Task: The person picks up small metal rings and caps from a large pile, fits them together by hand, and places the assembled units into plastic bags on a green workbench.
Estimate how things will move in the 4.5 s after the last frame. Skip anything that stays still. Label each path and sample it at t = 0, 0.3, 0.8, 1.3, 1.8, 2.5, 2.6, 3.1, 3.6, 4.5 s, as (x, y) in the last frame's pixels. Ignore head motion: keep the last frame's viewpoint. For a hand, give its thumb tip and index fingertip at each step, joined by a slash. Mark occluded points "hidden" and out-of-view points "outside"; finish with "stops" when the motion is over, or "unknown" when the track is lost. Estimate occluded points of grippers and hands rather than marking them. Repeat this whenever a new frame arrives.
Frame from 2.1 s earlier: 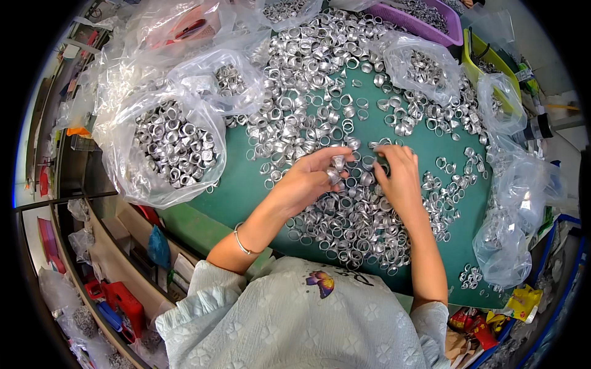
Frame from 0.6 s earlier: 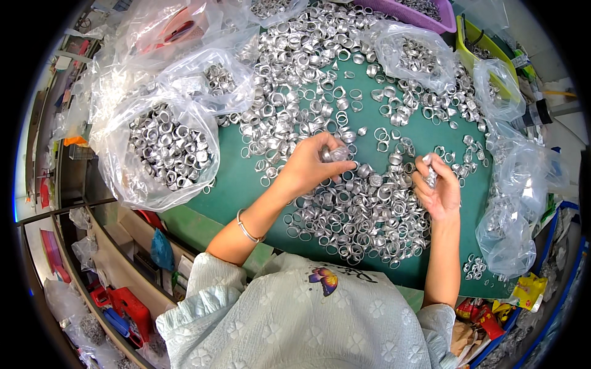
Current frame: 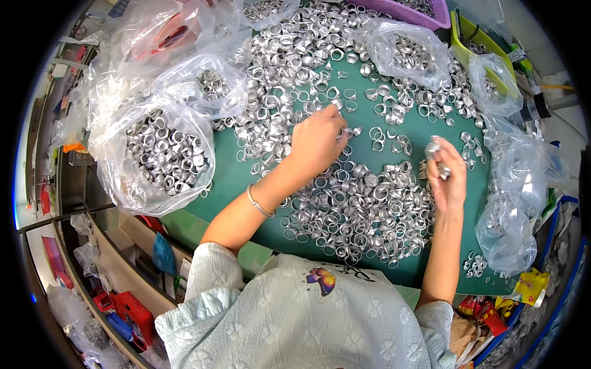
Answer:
bunch of silver metal rings: (343, 132) (332, 148) (342, 156) (350, 163) (291, 187) hidden hidden hidden hidden hidden
bunch of silver metal rings: (438, 162) (444, 179) (412, 183) (437, 196) (324, 184) hidden hidden hidden hidden hidden
bunch of silver metal rings: hidden hidden hidden hidden hidden hidden hidden hidden (307, 133) (279, 163)
left hand: (344, 134)/(344, 128) (335, 128)/(338, 140) (344, 174)/(364, 160) (355, 164)/(361, 150) (286, 176)/(297, 163) (235, 141)/(228, 122) (307, 154)/(314, 135) (354, 148)/(359, 135) (317, 137)/(326, 126) (265, 139)/(289, 163)
right hand: (436, 154)/(429, 139) (441, 167)/(436, 158) (401, 186)/(408, 180) (441, 180)/(435, 175) (310, 169)/(306, 166) (393, 162)/(393, 156) (400, 160)/(402, 152) (395, 169)/(395, 157) (381, 163)/(381, 148) (424, 174)/(426, 168)

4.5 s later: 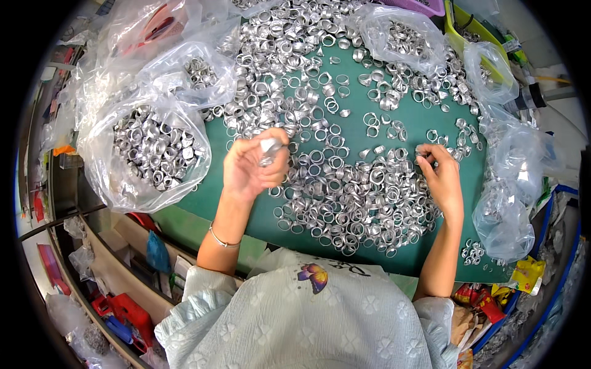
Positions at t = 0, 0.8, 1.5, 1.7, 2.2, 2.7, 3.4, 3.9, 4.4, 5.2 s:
bunch of silver metal rings: (269, 151) (295, 172) (317, 190) (314, 189) hidden hidden (452, 119) (435, 124) (377, 176) hidden
bunch of silver metal rings: (425, 157) (444, 189) hidden hidden hidden (459, 176) (470, 162) (469, 144) hidden hidden
left hand: (254, 127)/(280, 151) (292, 176)/(295, 164) (322, 174)/(334, 174) (320, 165)/(335, 176) (406, 141)/(412, 128) (411, 145)/(422, 136) (454, 124)/(453, 120) (449, 111)/(454, 120) (371, 149)/(390, 149) (137, 119)/(130, 112)
right hand: (420, 160)/(422, 154) (455, 179)/(448, 173) (419, 164)/(426, 160) (444, 158)/(448, 152) (463, 170)/(465, 159) (461, 180)/(460, 179) (468, 157)/(465, 154) (466, 142)/(472, 142) (374, 174)/(387, 156) (431, 192)/(432, 188)

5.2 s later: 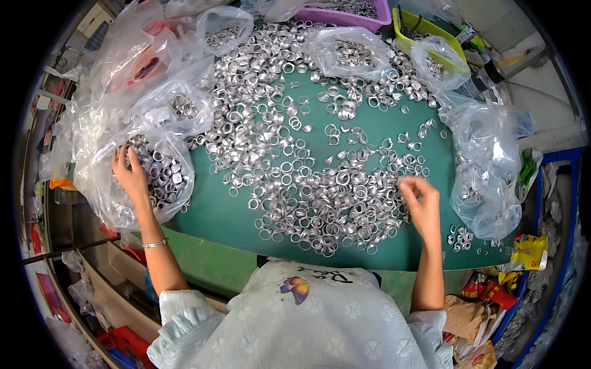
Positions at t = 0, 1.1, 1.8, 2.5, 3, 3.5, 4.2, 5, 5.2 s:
bunch of silver metal rings: hidden (403, 162) (407, 176) (432, 182) (411, 196) (433, 193) (493, 136) hidden hidden
left hand: (132, 149)/(125, 144) (350, 159)/(355, 148) (404, 175)/(415, 149) (339, 164)/(358, 153) (313, 199)/(328, 183) (307, 203)/(314, 188) (296, 198)/(301, 183) (297, 186)/(303, 174) (306, 190)/(312, 175)
right hand: (401, 185)/(401, 181) (394, 165)/(396, 153) (415, 169)/(408, 170) (443, 177)/(434, 166) (400, 192)/(402, 188) (426, 188)/(421, 187) (499, 128)/(497, 122) (487, 132)/(492, 125) (436, 180)/(438, 173)

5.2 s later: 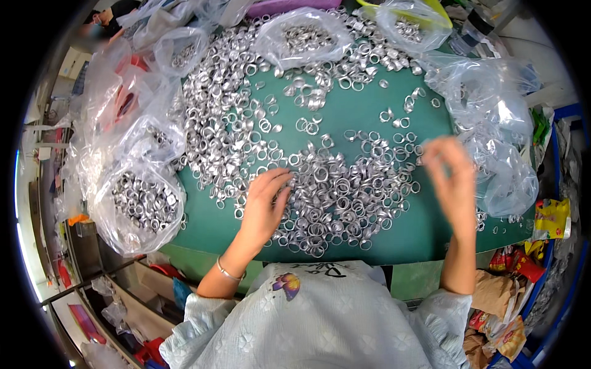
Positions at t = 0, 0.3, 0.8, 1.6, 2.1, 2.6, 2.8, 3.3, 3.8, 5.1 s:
silver metal ring: hidden hidden (328, 172) (179, 170) hidden hidden hidden hidden hidden hidden
bunch of silver metal rings: hidden hidden (413, 182) (406, 203) (408, 203) (411, 203) (414, 202) (422, 201) (409, 209) hidden
left hand: (290, 190)/(292, 174) (320, 182)/(327, 162) (326, 183)/(331, 166) (183, 181)/(179, 177) (266, 203)/(268, 188) (313, 191)/(306, 183) (312, 199)/(318, 183) (344, 209)/(347, 200) (319, 185)/(327, 174) (294, 165)/(298, 151)
right hand: (430, 161)/(430, 152) (364, 186)/(373, 182) (407, 181)/(404, 176) (390, 199)/(388, 197) (362, 206)/(365, 200) (397, 204)/(403, 197) (374, 200)/(379, 195) (427, 198)/(421, 184) (390, 201)/(398, 196) (325, 157)/(323, 154)

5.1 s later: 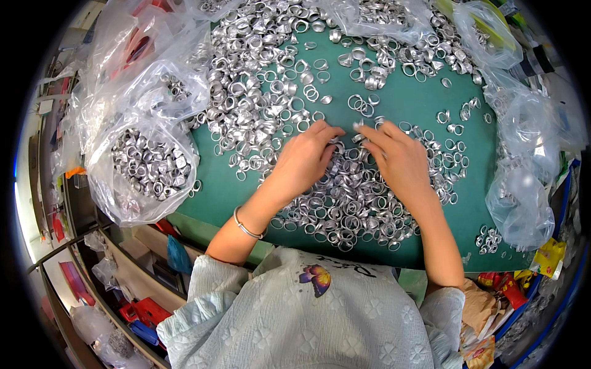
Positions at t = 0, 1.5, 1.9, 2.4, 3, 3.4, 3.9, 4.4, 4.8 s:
bunch of silver metal rings: hidden hidden (388, 143) (383, 177) (388, 170) (400, 181) (397, 177) (389, 181) (383, 184)
bunch of silver metal rings: hidden hidden (311, 123) hidden hidden hidden hidden (265, 176) (295, 187)
left hand: (333, 147)/(341, 132) (332, 141)/(338, 132) (321, 123)/(324, 113) (316, 179)/(314, 171) (306, 176)/(305, 170) (324, 183)/(321, 178) (321, 184)/(314, 181) (268, 155)/(270, 169) (294, 163)/(310, 160)
right hand: (371, 146)/(369, 142) (358, 157)/(362, 146) (377, 151)/(383, 147) (365, 179)/(369, 172) (374, 171)/(378, 169) (390, 162)/(387, 152) (400, 168)/(391, 159) (336, 172)/(343, 166) (387, 172)/(368, 157)

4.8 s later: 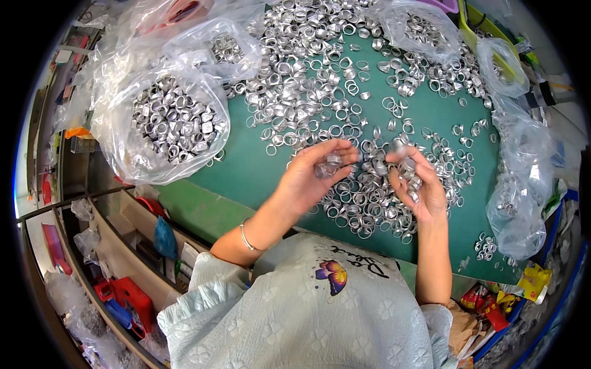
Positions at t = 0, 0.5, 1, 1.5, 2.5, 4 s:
bunch of silver metal rings: (408, 173) (410, 185) (404, 190) (420, 197) (508, 205) hidden
left hand: (332, 142)/(346, 143) (358, 170)/(360, 158) (342, 176)/(341, 162) (421, 204)/(435, 191) (368, 177)/(380, 164) (412, 232)/(422, 219)
right hand: (414, 162)/(396, 149) (410, 161)/(397, 157) (401, 173)/(392, 168) (431, 175)/(415, 158) (517, 200)/(518, 196) (463, 209)/(470, 199)

